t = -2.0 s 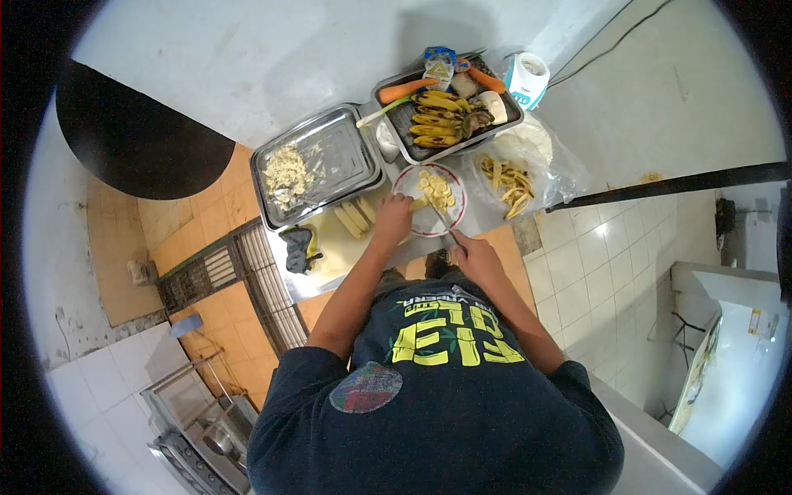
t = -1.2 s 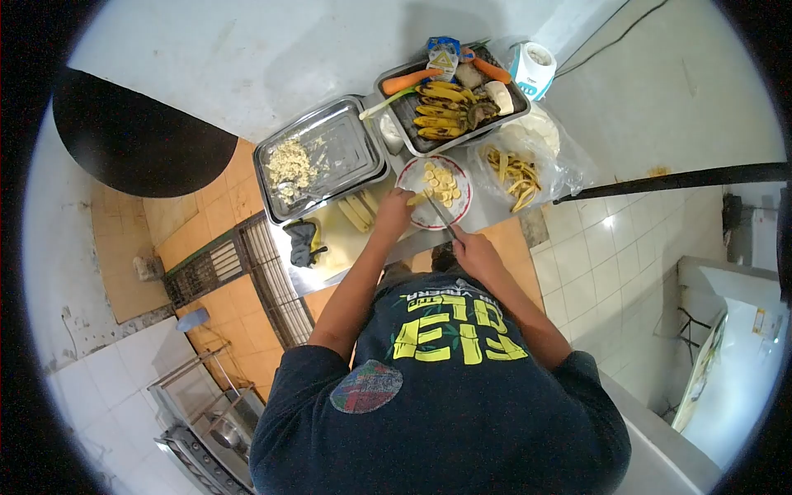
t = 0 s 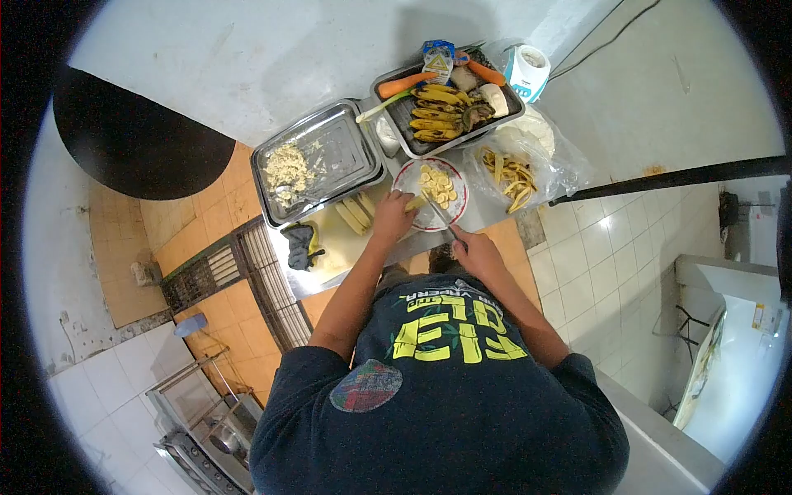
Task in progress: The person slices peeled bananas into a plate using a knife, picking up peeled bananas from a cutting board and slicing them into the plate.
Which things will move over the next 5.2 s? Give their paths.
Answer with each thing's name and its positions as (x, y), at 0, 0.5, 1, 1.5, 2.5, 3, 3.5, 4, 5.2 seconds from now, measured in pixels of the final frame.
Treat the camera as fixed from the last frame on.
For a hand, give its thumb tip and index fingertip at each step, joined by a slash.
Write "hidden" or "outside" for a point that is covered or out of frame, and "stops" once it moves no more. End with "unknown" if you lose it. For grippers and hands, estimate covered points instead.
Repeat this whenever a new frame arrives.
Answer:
left hand: (413, 212)/(412, 197) (412, 212)/(412, 198) (411, 212)/(413, 198) (413, 214)/(412, 198) (417, 208)/(415, 198) (418, 209)/(415, 198) (417, 208)/(415, 198) (417, 209)/(413, 199) (419, 195)/(412, 188)

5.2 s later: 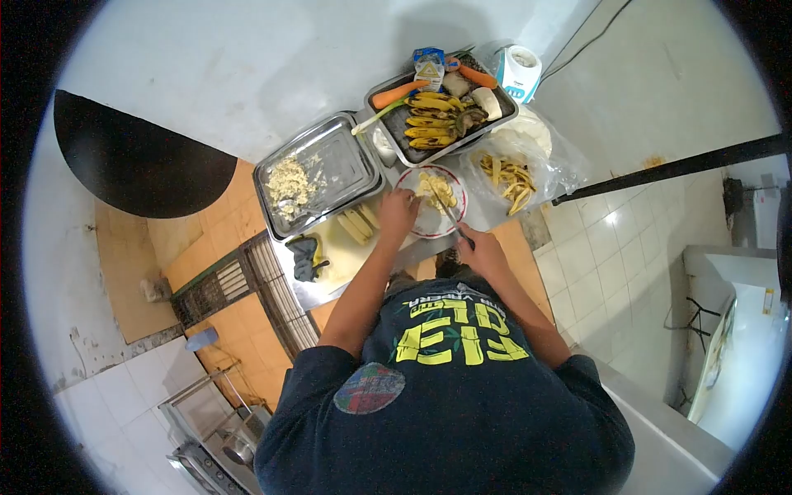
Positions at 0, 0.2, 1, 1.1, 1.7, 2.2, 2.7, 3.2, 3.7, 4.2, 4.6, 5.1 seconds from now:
black-handled kitchen knife: (453, 220) (454, 221) (469, 216) (468, 218) (452, 234) (450, 234) (446, 227) (452, 231) (450, 232) (445, 226) (449, 230) (454, 231)
left hand: (418, 203)/(411, 196) (412, 193)/(406, 186) (415, 202)/(426, 180) (414, 205)/(421, 182) (413, 220)/(413, 209) stops
right hand: (460, 242)/(460, 224) (464, 242)/(462, 224) (483, 245)/(482, 227) (483, 247)/(483, 229) (460, 253)/(460, 239) (458, 253)/(459, 241) (457, 249)/(458, 239) (460, 252)/(460, 239) (458, 252)/(459, 242) (454, 246)/(455, 237) (456, 251)/(458, 241) (465, 249)/(466, 241)

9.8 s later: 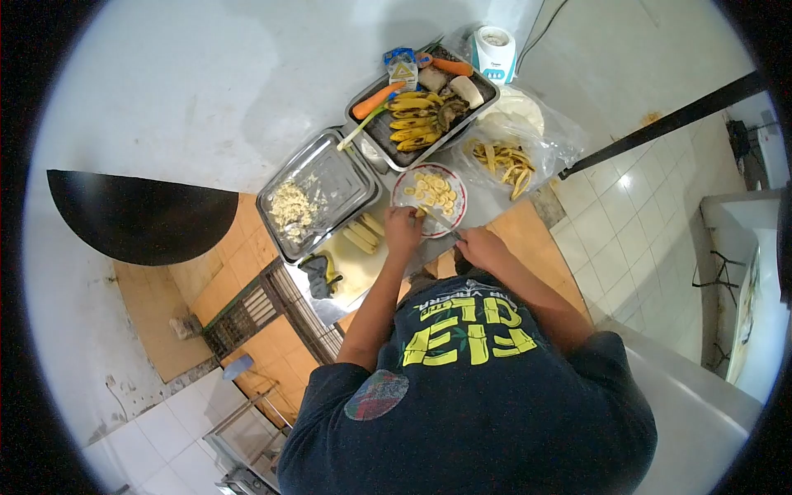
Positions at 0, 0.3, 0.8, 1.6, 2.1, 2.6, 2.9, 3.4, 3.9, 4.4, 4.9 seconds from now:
black-handled kitchen knife: (445, 224) (449, 224) (448, 227) (445, 224) (452, 219) (456, 215) (459, 216) (466, 210) (469, 210) (455, 227) (453, 230)
left hand: (418, 219)/(415, 213) (421, 219)/(415, 213) (417, 221)/(415, 213) (418, 220)/(414, 212) (419, 210)/(413, 214) (422, 215)/(431, 193) (427, 221)/(444, 197) (417, 218)/(430, 190) (414, 217)/(413, 200) (419, 220)/(414, 212) (418, 220)/(414, 213)
right hand: (458, 245)/(463, 240) (466, 242)/(471, 237) (463, 245)/(466, 238) (458, 244)/(461, 238) (468, 235)/(471, 230) (467, 235)/(473, 224) (471, 235)/(478, 221) (482, 234)/(489, 221) (482, 232)/(487, 221) (466, 244)/(467, 237) (466, 245)/(467, 240)

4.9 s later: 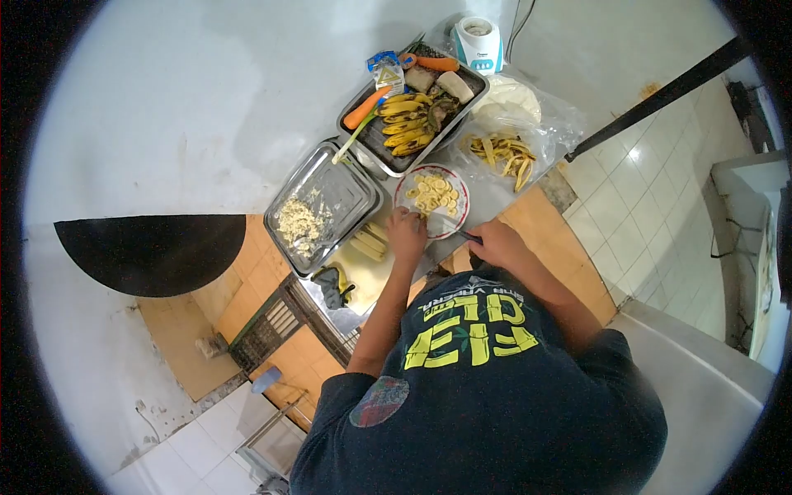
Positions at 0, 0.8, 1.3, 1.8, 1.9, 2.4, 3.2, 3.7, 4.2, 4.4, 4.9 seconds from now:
black-handled kitchen knife: (457, 230) (456, 222) (472, 218) (475, 215) (477, 215) (467, 217) (462, 223) (462, 221) (473, 213) (476, 213) (468, 219)
left hand: (422, 223)/(417, 216) (422, 221)/(417, 216) (429, 220)/(420, 215) (434, 217)/(423, 212) (432, 217)/(423, 212) (428, 226)/(421, 221) (426, 224)/(418, 220) (428, 223)/(419, 220) (420, 218)/(413, 216) (405, 231)/(399, 230) (382, 245)/(358, 247)
right hand: (470, 245)/(472, 239) (471, 241)/(475, 234) (488, 228)/(490, 222) (492, 221)/(489, 211) (493, 221)/(489, 210) (487, 225)/(484, 218) (484, 232)/(485, 225) (481, 230)/(483, 223) (492, 222)/(492, 212) (493, 224)/(490, 210) (485, 233)/(486, 217)

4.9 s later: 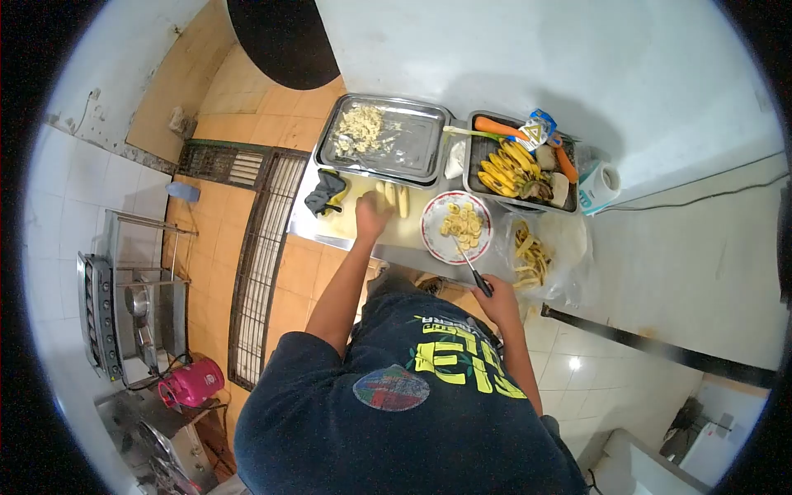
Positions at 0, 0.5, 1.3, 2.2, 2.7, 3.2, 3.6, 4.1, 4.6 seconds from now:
black-handled kitchen knife: (471, 267) (465, 260) (471, 262) (497, 261) (477, 262) (469, 261) (468, 263) stops
peeled banana: (380, 192) (381, 198) (378, 201) (440, 222) (439, 230) (438, 230) (436, 233) (432, 231) (429, 231)
left hand: (392, 213)/(376, 193) (379, 216)/(378, 188) (374, 211)/(372, 200) (438, 235)/(436, 221) (434, 240)/(438, 225) (432, 238)/(435, 227) (429, 240)/(434, 228) (430, 239)/(430, 223) (427, 237)/(425, 226)
right hand: (472, 288)/(482, 280) (462, 280)/(474, 273) (472, 282)/(482, 274) (499, 285)/(501, 282) (479, 287)/(483, 281) (472, 285)/(476, 279) (470, 286)/(476, 278) stops

